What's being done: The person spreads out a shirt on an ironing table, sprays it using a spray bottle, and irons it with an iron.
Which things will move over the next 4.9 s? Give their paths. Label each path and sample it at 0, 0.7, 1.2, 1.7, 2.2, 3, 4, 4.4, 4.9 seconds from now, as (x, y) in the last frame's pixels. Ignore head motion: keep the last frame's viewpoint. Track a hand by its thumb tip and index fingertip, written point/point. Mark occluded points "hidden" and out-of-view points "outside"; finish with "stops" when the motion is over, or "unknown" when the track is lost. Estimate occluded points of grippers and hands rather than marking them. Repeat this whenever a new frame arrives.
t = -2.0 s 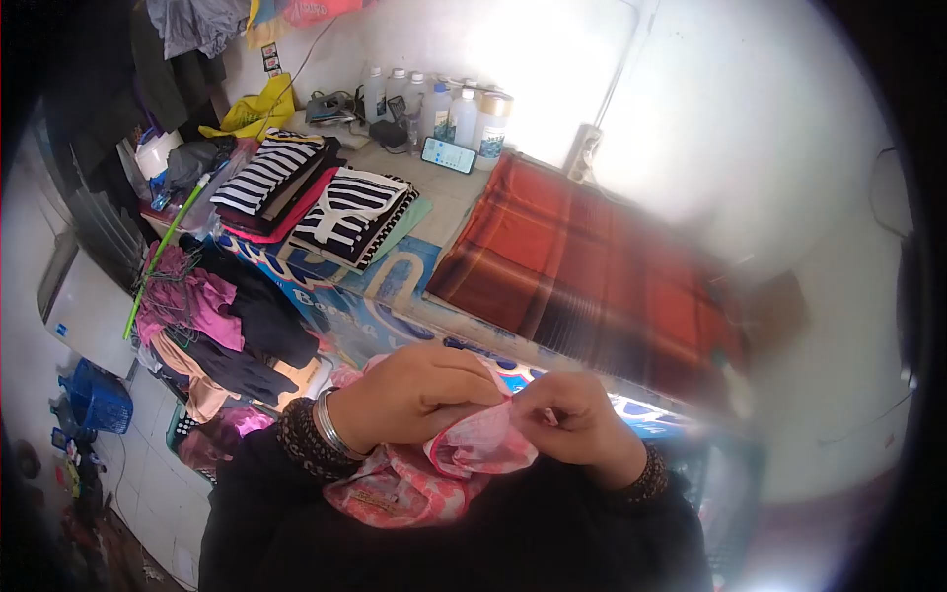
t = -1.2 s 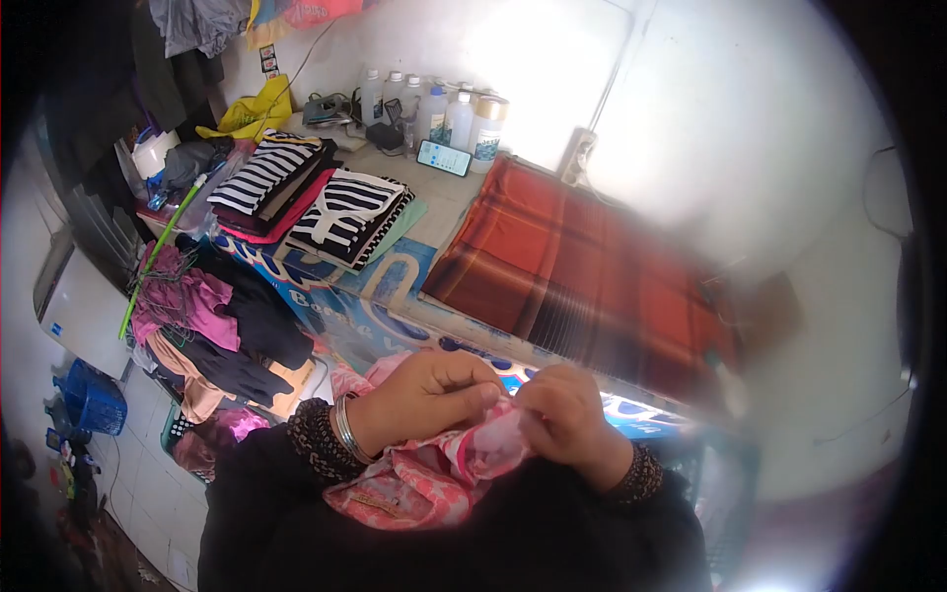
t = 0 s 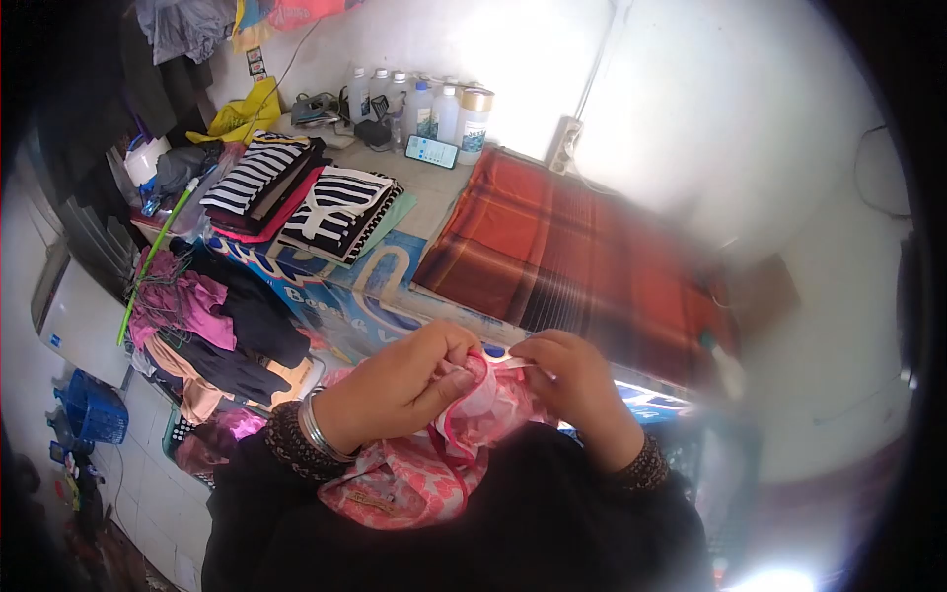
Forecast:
pink and white patterned shirt: (429, 456) (463, 401) (458, 405) (463, 444) (465, 446) (439, 455) (471, 428) (487, 420) (488, 489)
left hand: (476, 380)/(464, 362) (385, 308)/(392, 286) (347, 264)/(341, 239) (487, 373)/(502, 362) (477, 362)/(475, 352) (481, 401)/(490, 393) (446, 407)/(435, 381) (372, 390)/(381, 369) (294, 259)/(278, 250)
right hand: (529, 366)/(520, 351) (682, 360)/(704, 349) (707, 447)/(747, 430) (537, 388)/(532, 369) (527, 396)/(524, 385) (500, 418)/(499, 393) (596, 374)/(582, 350) (662, 358)/(662, 336) (727, 424)/(795, 419)

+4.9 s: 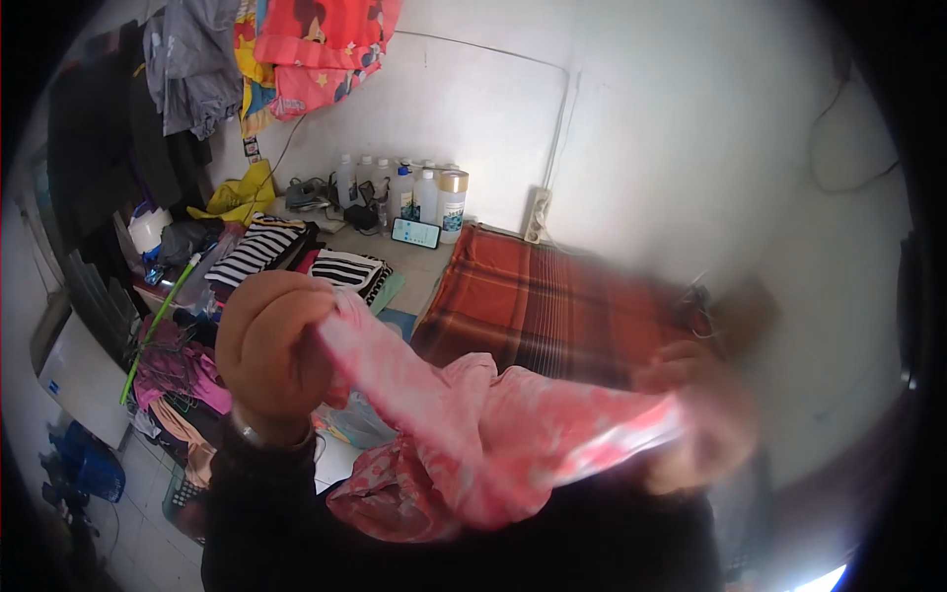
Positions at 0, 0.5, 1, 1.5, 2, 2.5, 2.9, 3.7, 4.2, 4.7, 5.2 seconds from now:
pink and white patterned shirt: (466, 441) (475, 468) (461, 463) (448, 448) (447, 461) (472, 455) (470, 454) (409, 308) (392, 281) (402, 266) (571, 330)
left hand: (332, 309)/(324, 301) (482, 404)/(483, 391) (478, 373)/(475, 354) (463, 398)/(477, 387) (472, 416)/(476, 401) (482, 398)/(488, 382) (473, 406)/(463, 389) (277, 71)/(306, 64) outside (119, 61)/(137, 48) (373, 253)/(373, 252)
right hand: (654, 394)/(696, 367) (534, 408)/(514, 396) (526, 416)/(514, 407) (499, 422)/(492, 404) (490, 426)/(481, 400) (517, 402)/(529, 385) (536, 420)/(549, 406) (478, 442)/(477, 403) (452, 386)/(463, 346) (605, 328)/(603, 323) (694, 355)/(694, 351)

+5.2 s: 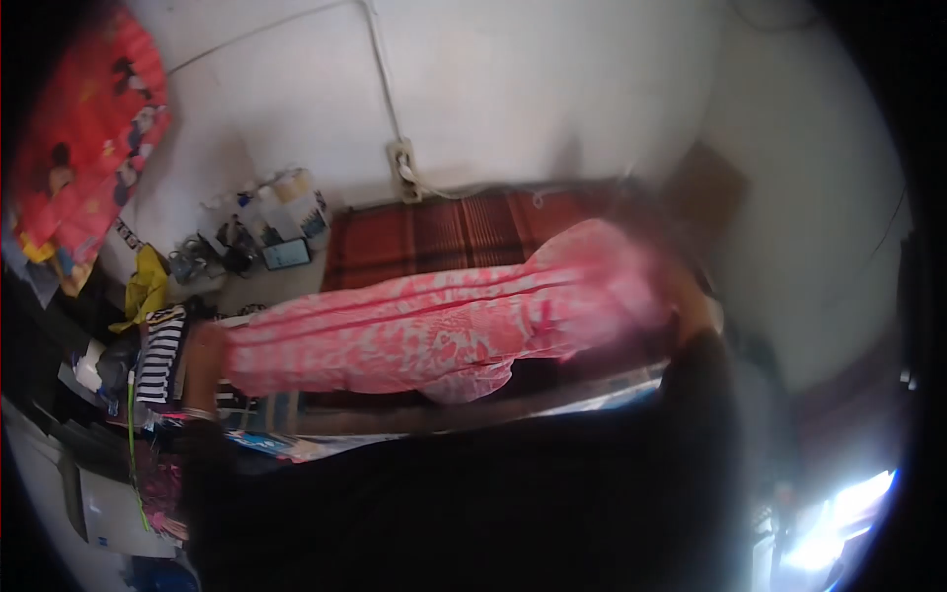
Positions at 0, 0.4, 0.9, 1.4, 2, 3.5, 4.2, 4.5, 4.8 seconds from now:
pink and white patterned shirt: (451, 326) (484, 341) (509, 269) (512, 193) (523, 289) (550, 238) (610, 239) (589, 223) (511, 280)
left hand: (216, 335)/(218, 331) (329, 371)/(320, 372) (281, 283)/(279, 287) (246, 195)/(239, 196) (548, 276)/(551, 271) (477, 173)/(457, 138) (447, 196)/(384, 120) (526, 181)/(508, 179) (177, 275)/(196, 217)
right hand: (645, 280)/(646, 272) (582, 318)/(585, 310) (666, 180)/(660, 188) (665, 127)/(624, 113) (491, 395)/(446, 365) (617, 265)/(576, 229) (599, 181)/(603, 181) (580, 209)/(554, 139) (636, 274)/(624, 271)

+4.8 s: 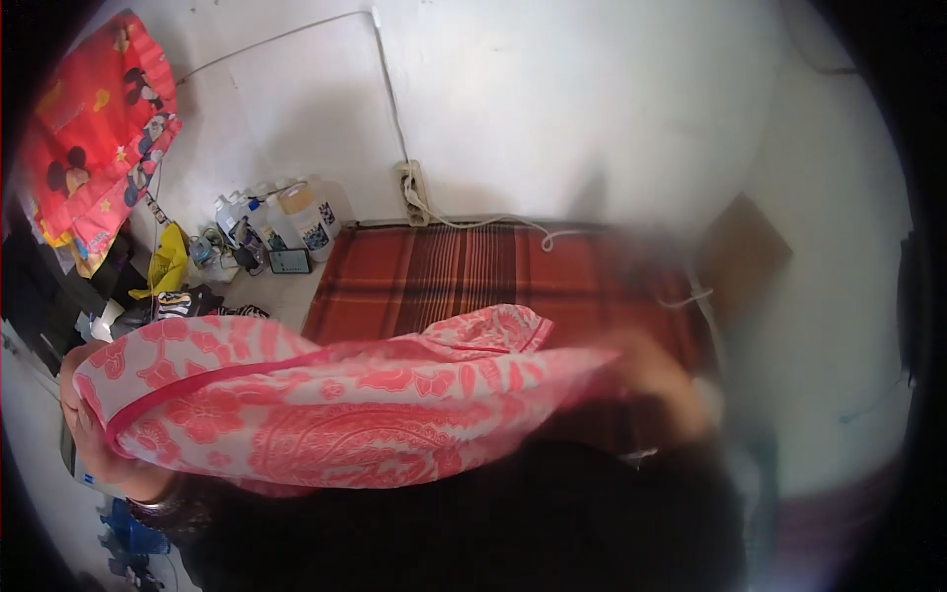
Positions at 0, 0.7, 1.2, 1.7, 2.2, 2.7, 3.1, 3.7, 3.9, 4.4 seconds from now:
pink and white patterned shirt: (355, 407) (406, 196) (411, 328) (432, 266) (416, 330) (428, 336) (425, 317) stops
left hand: (84, 397)/(99, 340) (92, 281)/(83, 266) (369, 428)/(358, 415) (292, 270)/(296, 266) (349, 414)/(345, 408) (391, 346)/(386, 335) (509, 329)/(502, 328) (496, 319)/(491, 315) (516, 327)/(520, 319) (560, 320)/(559, 317)
right hand: (599, 374)/(588, 365) (684, 168)/(664, 134) (568, 357)/(575, 351) (579, 191)/(579, 176) (583, 368)/(581, 354) (570, 343)/(578, 336) (552, 338)/(556, 328) (558, 319)/(566, 319) (558, 319)/(567, 315) (565, 332)/(572, 331)

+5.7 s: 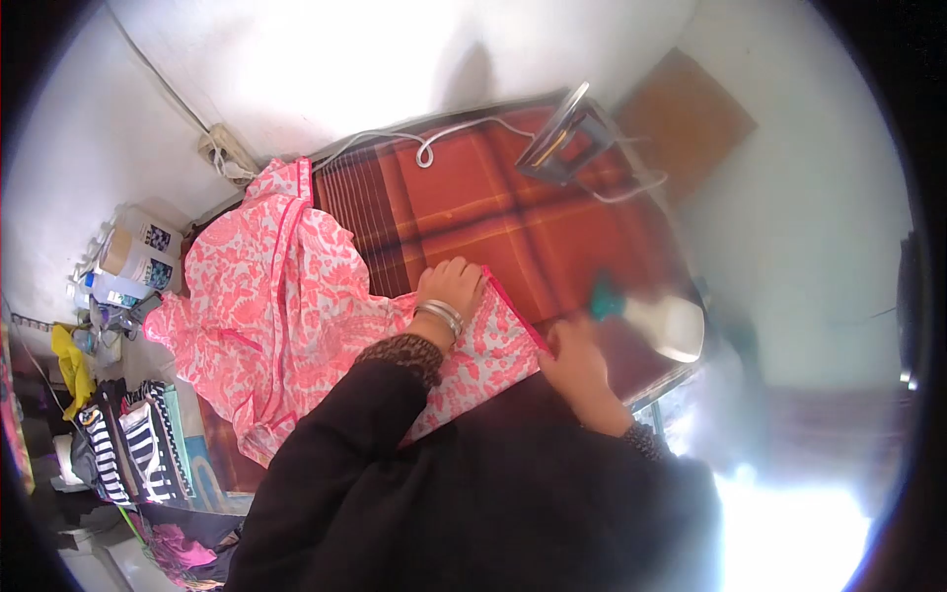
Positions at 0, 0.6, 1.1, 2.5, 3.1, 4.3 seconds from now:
white spray bottle with green nozzle: (661, 321) (661, 321) (661, 321) (623, 380) (659, 315) (659, 315)
clothes iron with black handle: (565, 141) (565, 141) (565, 141) (565, 141) (565, 141) (441, 326)
left hand: (479, 280)/(476, 273) (443, 339)/(431, 295) (419, 403)/(403, 352) (361, 479)/(336, 455) (453, 408)/(446, 359) (390, 464)/(389, 454)
right hand: (543, 349)/(552, 346) (463, 319)/(463, 279) (514, 321)/(510, 279) (565, 372)/(562, 357) (611, 199)/(619, 166) (419, 322)/(431, 293)

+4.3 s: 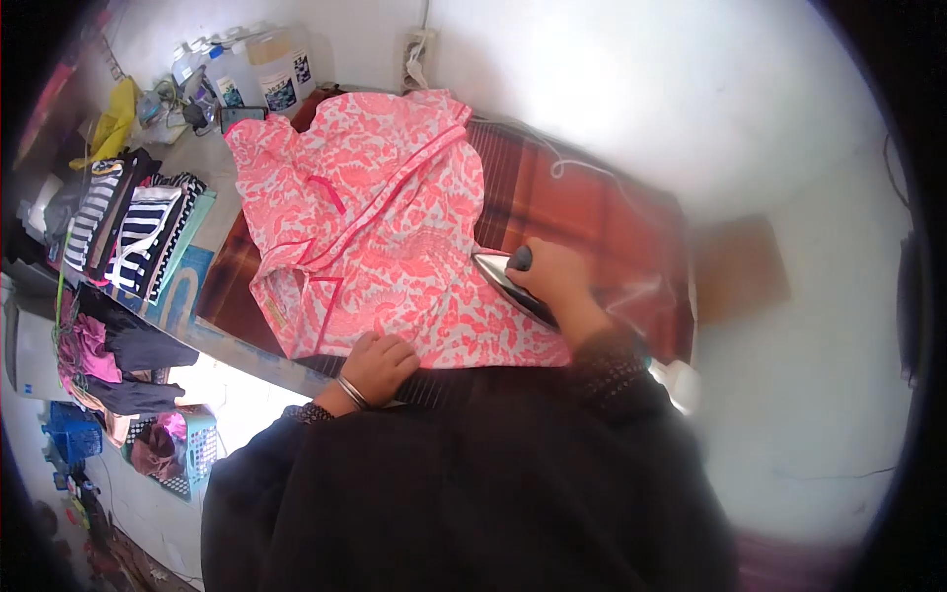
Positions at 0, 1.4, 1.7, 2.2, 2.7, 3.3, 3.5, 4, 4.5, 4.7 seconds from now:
clothes iron with black handle: (521, 287) (483, 319) (448, 349) (448, 335) (445, 341) (530, 311) (466, 358) (546, 298) (559, 287) (539, 355)
left hand: (409, 374)/(414, 364) (293, 359)/(287, 348) stops
right hand: (512, 272)/(531, 258) (473, 288)/(492, 283) (451, 301)/(457, 306) (450, 288)/(459, 294) (443, 298)/(460, 300) (519, 284)/(536, 276) (448, 370)/(473, 359) (541, 268)/(562, 265) (558, 260)/(574, 254) (538, 358)/(558, 344)

